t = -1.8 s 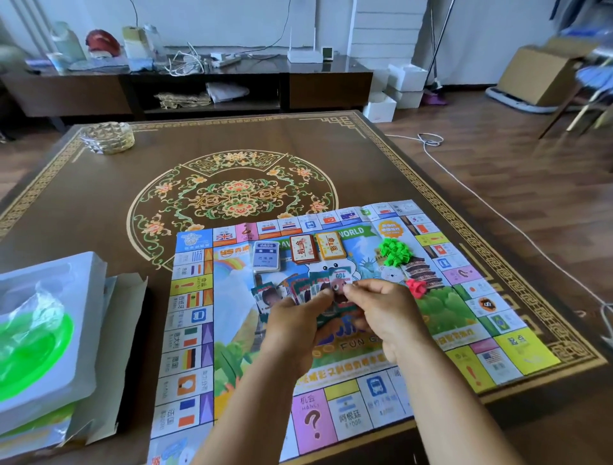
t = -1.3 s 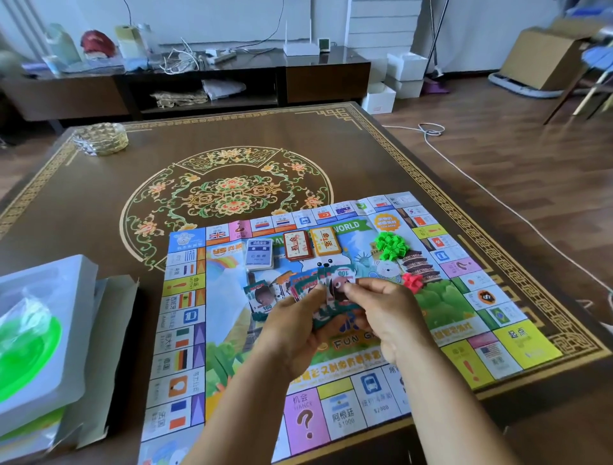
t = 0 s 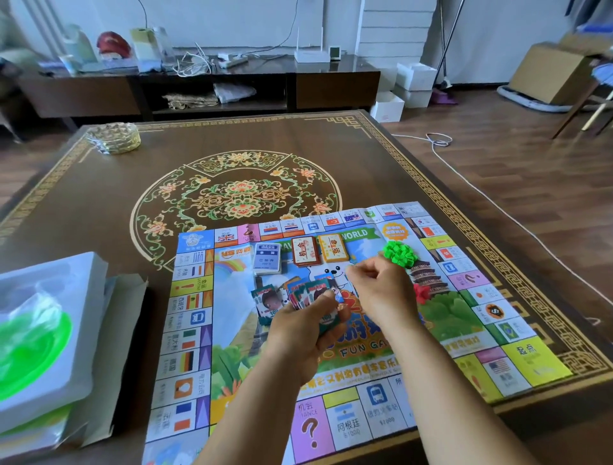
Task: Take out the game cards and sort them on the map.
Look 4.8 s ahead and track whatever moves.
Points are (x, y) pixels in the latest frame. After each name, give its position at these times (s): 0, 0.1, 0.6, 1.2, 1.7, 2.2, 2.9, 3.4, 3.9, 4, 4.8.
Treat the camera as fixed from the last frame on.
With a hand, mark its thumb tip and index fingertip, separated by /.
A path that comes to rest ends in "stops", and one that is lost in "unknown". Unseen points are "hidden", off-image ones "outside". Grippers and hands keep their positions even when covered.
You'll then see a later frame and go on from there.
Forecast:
fanned bunch of game money cards: (314, 295) (307, 296) (288, 315) (282, 308) (282, 308) (285, 306) (284, 304) (282, 305) (280, 305) (279, 304) (274, 302)
small stack of teal money cards: hidden hidden (307, 323) (312, 313) (309, 314) (315, 317) (315, 313) stops
left hand: (335, 293)/(335, 300) (333, 295)/(334, 300) (295, 322)/(306, 314) (292, 306)/(300, 304) (295, 303)/(299, 299) (300, 306)/(306, 305) (301, 302)/(302, 301) (297, 304)/(298, 304) (295, 303)/(300, 302) (294, 305)/(300, 303) (299, 302)/(300, 299)
right hand: (349, 264)/(354, 269) (331, 275)/(329, 287) (309, 306)/(313, 314) (309, 300)/(309, 310) (305, 303)/(301, 306) (309, 304)/(303, 305) (313, 295)/(310, 301) (310, 296)/(308, 303) (316, 293)/(314, 301) stops

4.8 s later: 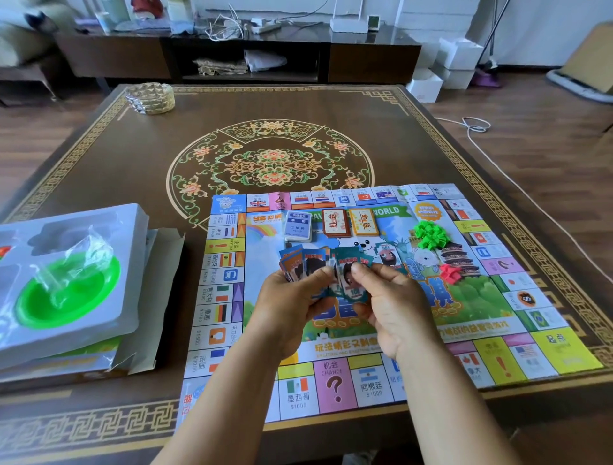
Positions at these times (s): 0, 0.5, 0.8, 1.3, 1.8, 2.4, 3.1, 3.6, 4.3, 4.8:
fanned bunch of game money cards: (308, 266) (307, 268) (313, 268) (323, 249) (317, 261) (300, 267) (292, 274) (277, 273) (312, 265) (309, 260)
small stack of teal money cards: (351, 274) (344, 277) (349, 280) (388, 256) hidden hidden hidden (388, 256) stops
blue game money card: hidden hidden hidden hidden (332, 264) (355, 254) hidden hidden hidden hidden
blue game money card: hidden hidden hidden hidden hidden hidden hidden (291, 273) (345, 270) (353, 261)
left hand: (333, 267)/(334, 265) (331, 272)/(328, 267) (337, 272)/(334, 269) (351, 250)/(351, 256) (332, 268)/(334, 268) (321, 287)/(328, 284) (315, 290)/(316, 287) (298, 279)/(295, 279) (329, 278)/(326, 273) (328, 269)/(326, 267)
right hand: (349, 261)/(350, 267) (360, 251)/(354, 262) (357, 255)/(351, 266) (396, 253)/(398, 253) (370, 248)/(372, 255) (358, 246)/(362, 259) (334, 254)/(337, 262) (315, 245)/(327, 255) (340, 267)/(345, 279) (349, 247)/(363, 248)

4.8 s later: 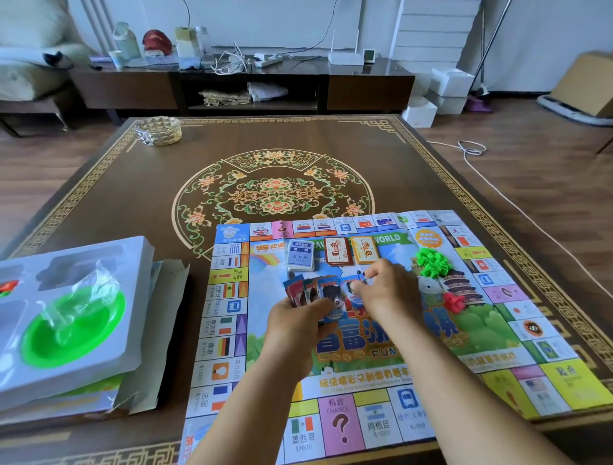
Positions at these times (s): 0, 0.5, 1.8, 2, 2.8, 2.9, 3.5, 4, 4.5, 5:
fanned bunch of game money cards: (312, 291) (320, 293) (295, 296) (286, 298) (275, 303) (278, 303) (264, 305) (253, 311) (262, 309) (275, 319)
orange game money card: hidden hidden (323, 295) (341, 283) (326, 289) stops
small stack of pink money cards: hidden hidden hidden hidden hidden hidden hidden hidden (277, 302) (303, 327)
left hand: (331, 301)/(329, 298) (338, 300)/(339, 304) (312, 290)/(322, 294) (301, 293)/(306, 299) (305, 306)/(303, 301) (304, 310)/(303, 304) (287, 302)/(290, 303) (270, 314)/(275, 311) (288, 313)/(286, 310) (292, 329)/(292, 326)
right hand: (352, 276)/(365, 277) (344, 288)/(344, 294) (319, 293)/(325, 293) (338, 277)/(346, 284) (293, 297)/(297, 306) (299, 294)/(302, 298) (298, 291)/(304, 296) (297, 280)/(306, 288) (277, 300)/(280, 313) (301, 321)/(308, 325)

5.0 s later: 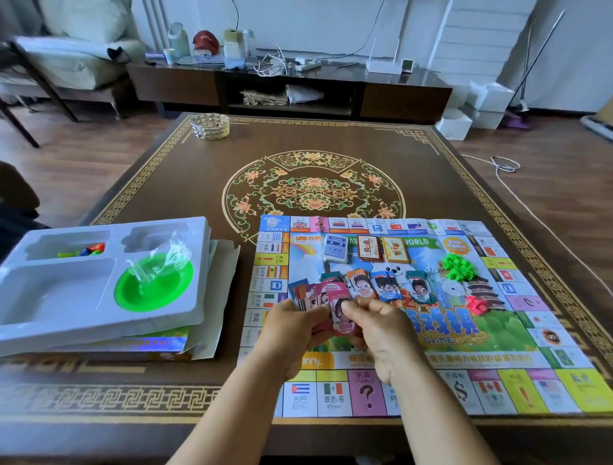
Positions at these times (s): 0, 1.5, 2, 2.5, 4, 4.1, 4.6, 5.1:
fanned bunch of game money cards: (316, 297) (311, 308) (309, 305) (308, 305) (304, 307) (303, 307) (292, 304) (304, 307)
small stack of pink money cards: (340, 307) (349, 311) (350, 308) (348, 310) (337, 316) (337, 317) (335, 327) (339, 343)
purple game money card: hidden hidden hidden hidden hidden hidden (305, 305) (323, 310)
left hand: (331, 307)/(331, 305) (332, 301)/(334, 301) (329, 299)/(331, 299) (331, 304)/(334, 303) (329, 307)/(326, 304) (330, 307)/(326, 305) (309, 297)/(305, 296) (328, 308)/(325, 306)
right hand: (338, 302)/(344, 306) (345, 303)/(341, 306) (346, 304)/(340, 307) (343, 306)/(343, 306) (340, 307)/(344, 312) (339, 312)/(342, 314) (341, 315)/(343, 321) (338, 297)/(333, 309)

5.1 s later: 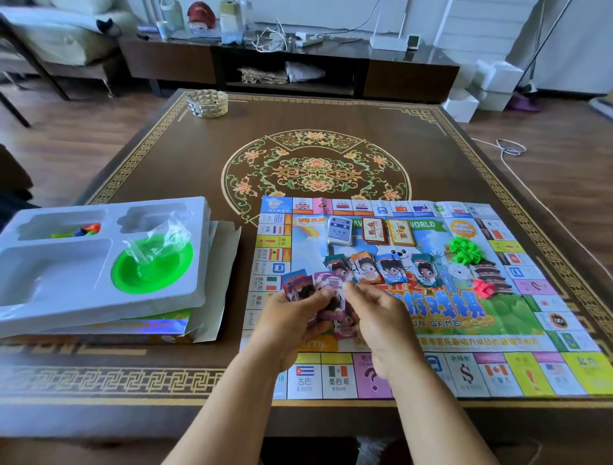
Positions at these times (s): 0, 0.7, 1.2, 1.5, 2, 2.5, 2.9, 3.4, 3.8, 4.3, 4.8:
fanned bunch of game money cards: (308, 290) (332, 291) (333, 290) (344, 293) (363, 297) (365, 305) (334, 295) (351, 297) (354, 299) (359, 301) (351, 295)
purple game money card: (329, 292) (364, 296) (373, 309) (376, 314) hidden hidden hidden hidden hidden hidden hidden
left hand: (333, 291)/(331, 289) (345, 296)/(353, 293) (349, 294)/(348, 294) (365, 295)/(360, 295) (376, 306)/(383, 298) (383, 306)/(389, 305) (350, 302)/(357, 300) (372, 306)/(368, 301) (371, 305)/(373, 300) (374, 301)/(380, 300) (367, 294)/(367, 293)
right hand: (344, 279)/(339, 292) (364, 289)/(364, 293) (379, 300)/(380, 307) (378, 289)/(385, 297) (385, 298)/(392, 305) (391, 302)/(392, 308) (393, 296)/(393, 302) (369, 296)/(367, 309) (377, 303)/(381, 307) (380, 300)/(383, 302) (385, 300)/(391, 301)

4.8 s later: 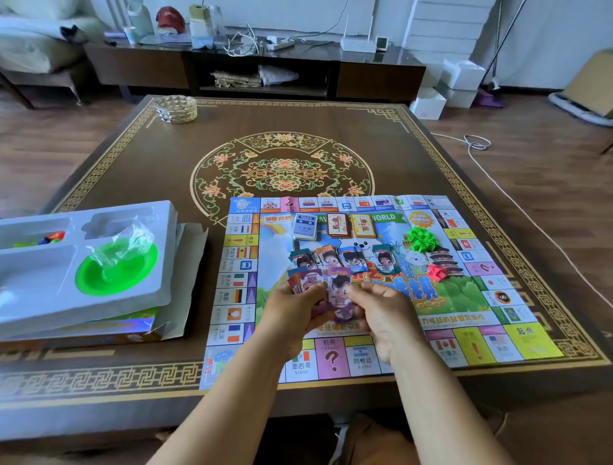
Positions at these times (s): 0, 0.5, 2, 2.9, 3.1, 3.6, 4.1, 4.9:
fanned bunch of game money cards: (310, 285) (289, 285) (308, 286) (300, 285) (309, 286) (329, 285) (331, 287) (320, 285)
purple game money card: (341, 290) (337, 304) hidden hidden hidden hidden hidden hidden
purple game money card: hidden hidden (337, 292) (337, 304) (342, 308) hidden hidden hidden
left hand: (325, 283)/(326, 282) (307, 281)/(311, 286) (331, 289)/(334, 288) (314, 297)/(320, 290) (325, 293)/(325, 290) (337, 293)/(342, 290) (341, 285)/(348, 287) (330, 283)/(335, 283)
right hand: (342, 287)/(347, 288) (346, 296)/(348, 301) (334, 286)/(336, 288) (341, 295)/(347, 301) (338, 280)/(342, 291) (346, 289)/(350, 292) (352, 286)/(355, 291) (339, 289)/(345, 290)

